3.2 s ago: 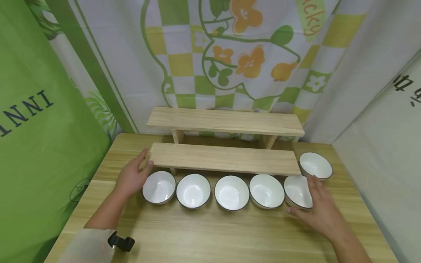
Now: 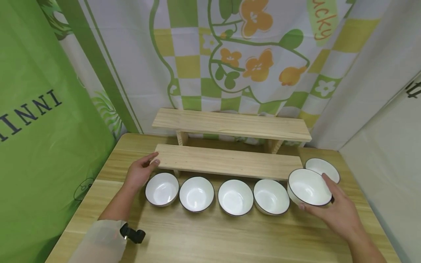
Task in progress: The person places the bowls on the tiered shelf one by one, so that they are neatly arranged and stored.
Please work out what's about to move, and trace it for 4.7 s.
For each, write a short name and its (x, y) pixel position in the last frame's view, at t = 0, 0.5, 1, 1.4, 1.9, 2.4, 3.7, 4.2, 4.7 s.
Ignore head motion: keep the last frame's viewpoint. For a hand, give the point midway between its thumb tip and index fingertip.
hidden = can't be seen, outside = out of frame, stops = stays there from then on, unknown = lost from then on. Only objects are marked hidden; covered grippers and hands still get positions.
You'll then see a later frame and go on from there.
white bowl with dark rim: (309, 188) (302, 181) (293, 172) (287, 166) (278, 159) (269, 152) (243, 136) (233, 130) (221, 127)
right hand: (314, 188) (307, 180) (299, 171) (293, 165) (283, 157) (274, 150) (248, 135) (237, 130) (226, 126)

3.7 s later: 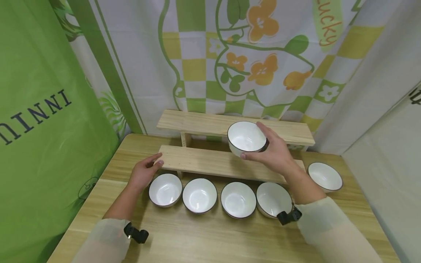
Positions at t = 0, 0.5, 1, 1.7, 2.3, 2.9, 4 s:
white bowl with dark rim: (247, 139) (238, 133) (225, 129) (210, 122) (202, 119) (200, 117) (199, 115)
right hand: (252, 138) (241, 133) (230, 128) (216, 121) (209, 118) (207, 116) (209, 114)

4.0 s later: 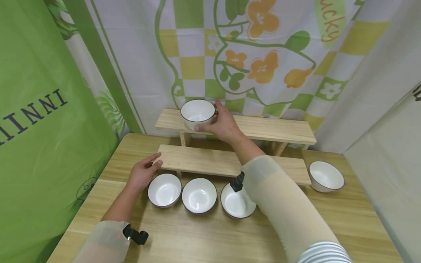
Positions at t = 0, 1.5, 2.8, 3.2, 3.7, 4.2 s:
right hand: (208, 113) (239, 126) (258, 141) (264, 143) (270, 148) (279, 152)

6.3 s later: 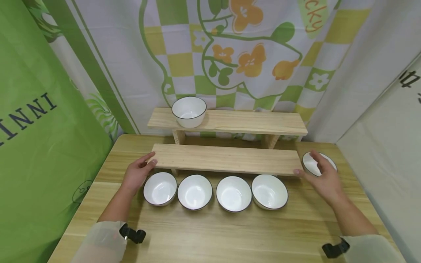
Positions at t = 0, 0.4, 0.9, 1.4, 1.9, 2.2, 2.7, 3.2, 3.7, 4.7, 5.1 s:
white bowl with dark rim: (318, 164) (318, 164) (318, 164) (319, 166) (319, 166) (319, 166) (319, 166) (323, 166) (330, 163) (328, 151) (321, 142)
right hand: (306, 159) (311, 160) (320, 160) (324, 164) (323, 165) (323, 165) (323, 165) (328, 165) (336, 164) (335, 152) (330, 143)

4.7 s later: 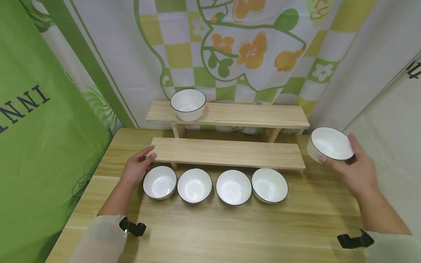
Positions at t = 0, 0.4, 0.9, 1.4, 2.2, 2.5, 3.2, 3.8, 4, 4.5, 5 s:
white bowl with dark rim: (331, 145) (324, 137) (316, 129) (307, 126) (289, 121) (281, 119) (267, 116) (253, 113) (249, 112) (240, 109) (235, 105)
right hand: (337, 146) (332, 137) (324, 129) (315, 125) (296, 120) (288, 118) (273, 115) (260, 111) (256, 111) (247, 108) (242, 104)

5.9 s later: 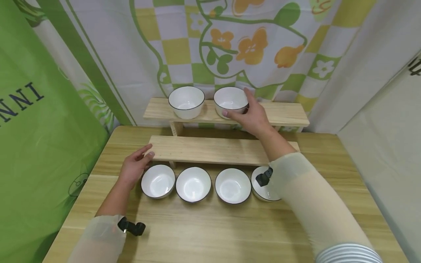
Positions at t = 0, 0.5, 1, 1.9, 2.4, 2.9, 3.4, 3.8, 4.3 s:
right hand: (238, 100) (243, 103) (255, 111) (269, 133) (276, 145) (278, 159) (280, 173) (278, 180) (276, 183)

